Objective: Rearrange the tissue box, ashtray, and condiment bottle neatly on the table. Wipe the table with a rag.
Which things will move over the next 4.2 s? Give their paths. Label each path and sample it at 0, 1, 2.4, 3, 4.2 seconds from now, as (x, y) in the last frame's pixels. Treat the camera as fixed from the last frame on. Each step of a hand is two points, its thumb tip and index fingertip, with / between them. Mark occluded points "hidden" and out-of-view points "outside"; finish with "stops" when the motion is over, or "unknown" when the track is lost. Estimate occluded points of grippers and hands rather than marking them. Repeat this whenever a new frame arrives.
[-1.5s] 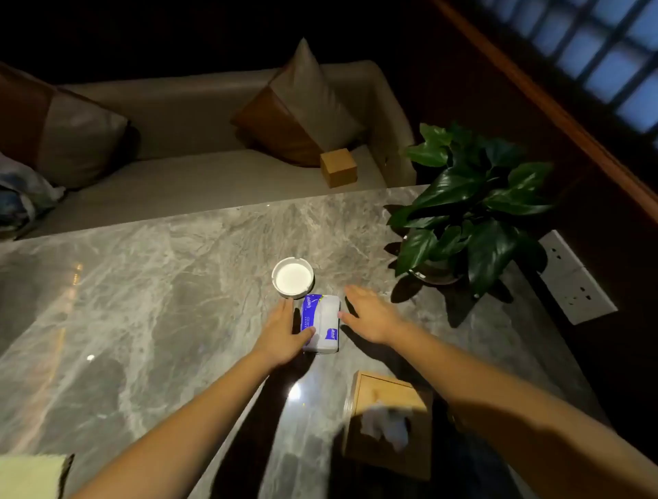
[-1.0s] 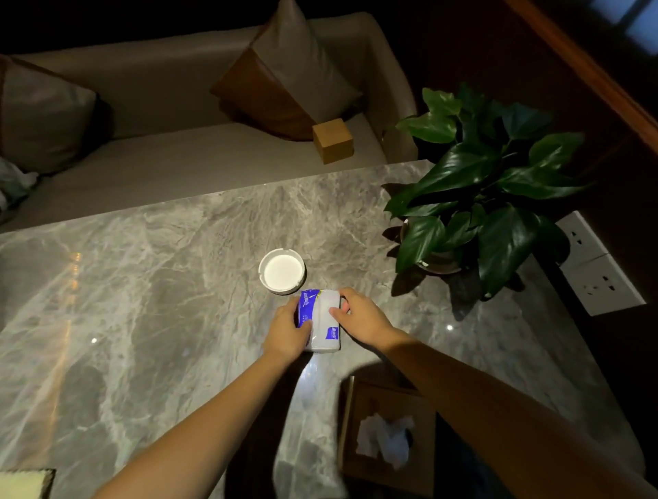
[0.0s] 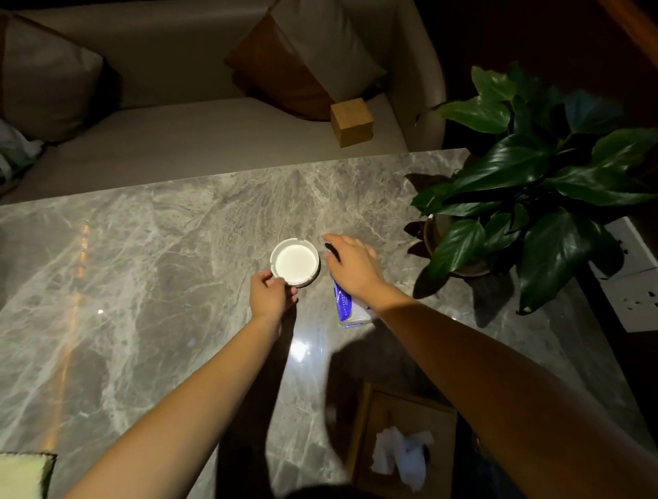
white round ashtray: (295, 262) (336, 217) stops
dark condiment bottle with wooden top: (480, 446) (480, 446) (531, 409) (542, 387) hidden
folded yellow rag: (25, 476) (25, 476) hidden hidden outside
left hand: (281, 281)/(280, 273) (344, 250)/(338, 232) (519, 385)/(493, 381) (449, 368)/(423, 362) outside
right hand: (329, 250)/(325, 232) (355, 261)/(364, 226) (535, 395)/(514, 380) (523, 363)/(516, 337) outside

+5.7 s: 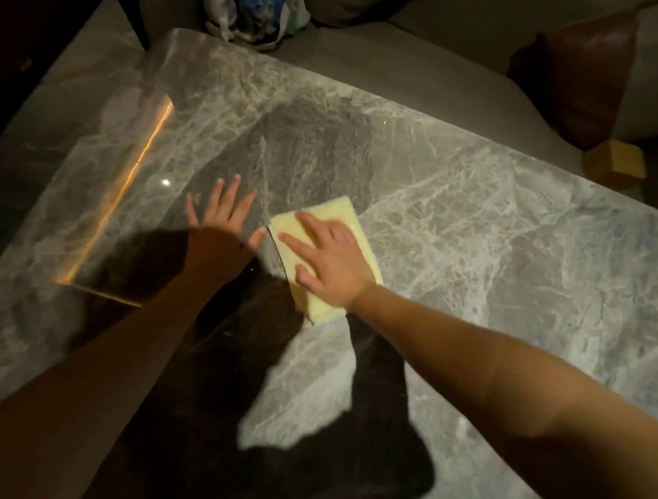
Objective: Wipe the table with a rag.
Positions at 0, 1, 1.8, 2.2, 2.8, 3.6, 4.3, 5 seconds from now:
folded yellow rag: (325, 260) (283, 323) (157, 444) (168, 246) (159, 205) (147, 419) (297, 115) (229, 388)
left hand: (259, 227)/(250, 190) (211, 237)/(213, 201) (90, 301)/(72, 269) (68, 310)/(30, 273) (51, 305)/(24, 270) (64, 296)/(25, 270) (193, 190)/(174, 159) (193, 188)/(183, 165)
right hand: (297, 264)/(285, 232) (251, 347)/(229, 305) (133, 483)/(83, 457) (131, 265)/(104, 223) (117, 225)/(100, 181) (117, 460)/(60, 447) (267, 116)/(266, 83) (208, 422)/(160, 387)

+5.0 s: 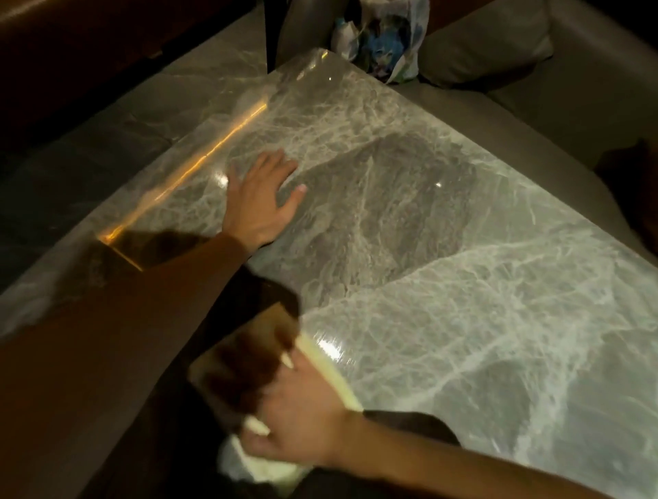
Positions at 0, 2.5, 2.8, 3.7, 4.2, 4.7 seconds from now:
folded yellow rag: (276, 394) (318, 431) (355, 285) (353, 243) (262, 480) outside
left hand: (302, 183)/(296, 160) (319, 267)/(326, 233) (276, 238)/(275, 202) (264, 237)/(259, 206) (257, 295)/(261, 257) (259, 368)/(268, 322)
right hand: (243, 424)/(211, 368) (282, 452)/(260, 405) (320, 284)/(318, 242) (315, 249)/(314, 204) outside/(196, 463) outside

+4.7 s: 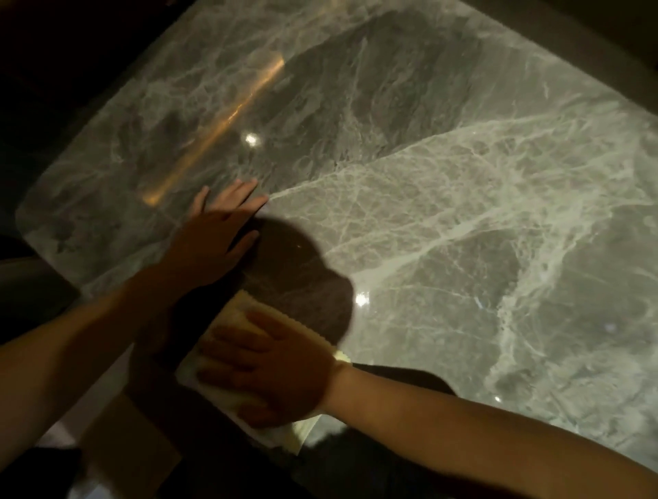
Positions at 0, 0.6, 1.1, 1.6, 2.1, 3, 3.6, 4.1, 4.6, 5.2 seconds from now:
folded yellow rag: (264, 372) (446, 161) (501, 93) (495, 262) (486, 344) (626, 139) (613, 314) (577, 394) (640, 265) outside
left hand: (255, 232)/(263, 197) (398, 119)/(406, 85) (429, 118)/(431, 82) (436, 119)/(438, 88) (523, 162)/(539, 136) (574, 127)/(593, 108) (567, 258)/(592, 223) (612, 291)/(618, 252) (631, 231)/(639, 201) outside/(652, 189)
right hand: (247, 397)/(211, 358) (414, 170)/(402, 133) (477, 88)/(481, 54) (460, 249)/(472, 209) (441, 335)/(458, 283) (614, 116)/(635, 96) (581, 291)/(606, 260) (542, 362)/(573, 328) (618, 242)/(642, 213) outside

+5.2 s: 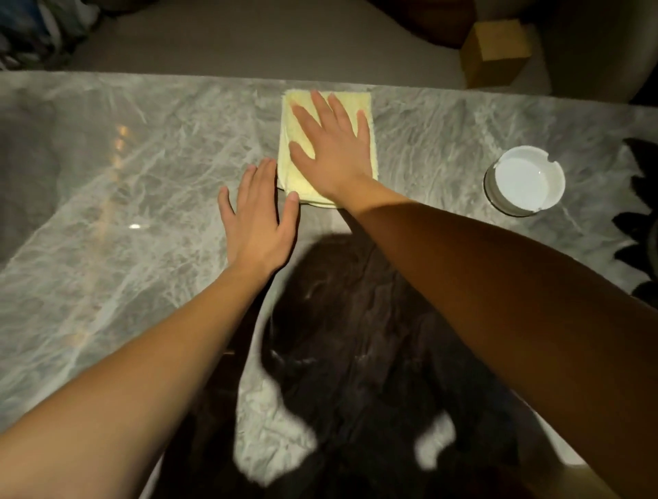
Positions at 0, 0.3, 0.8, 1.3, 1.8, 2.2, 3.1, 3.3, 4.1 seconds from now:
folded yellow rag: (328, 148) (369, 221) (403, 391) (415, 279) (431, 135) (429, 169) (161, 371) (19, 467) (305, 404)
left hand: (290, 191)/(272, 159) (294, 195)/(277, 165) (340, 253)/(339, 216) (355, 217)/(356, 188) (355, 206)/(352, 181) (359, 210)/(355, 184) (114, 278)/(144, 239) (78, 296)/(104, 248) (224, 307)/(250, 264)
right hand: (295, 144)/(300, 107) (333, 220)/(338, 180) (366, 385)/(378, 335) (385, 276)/(396, 233) (404, 126)/(414, 92) (398, 165)/(408, 127) (123, 399)/(110, 340) outside (269, 415)/(281, 355)

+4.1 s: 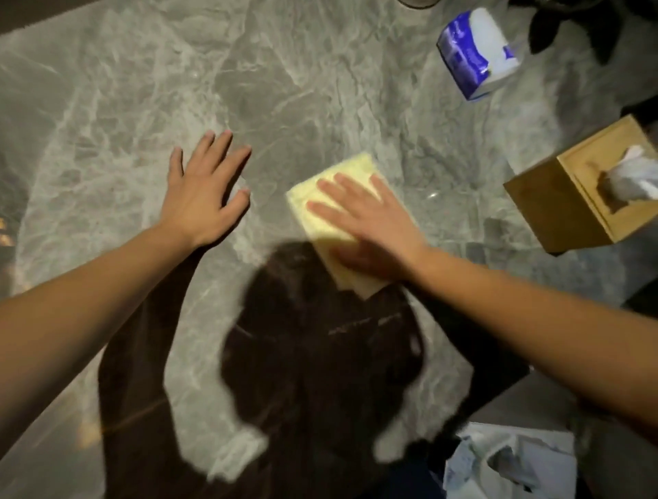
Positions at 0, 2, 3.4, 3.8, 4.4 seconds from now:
folded yellow rag: (355, 224) hidden (181, 446) (42, 496) (178, 363)

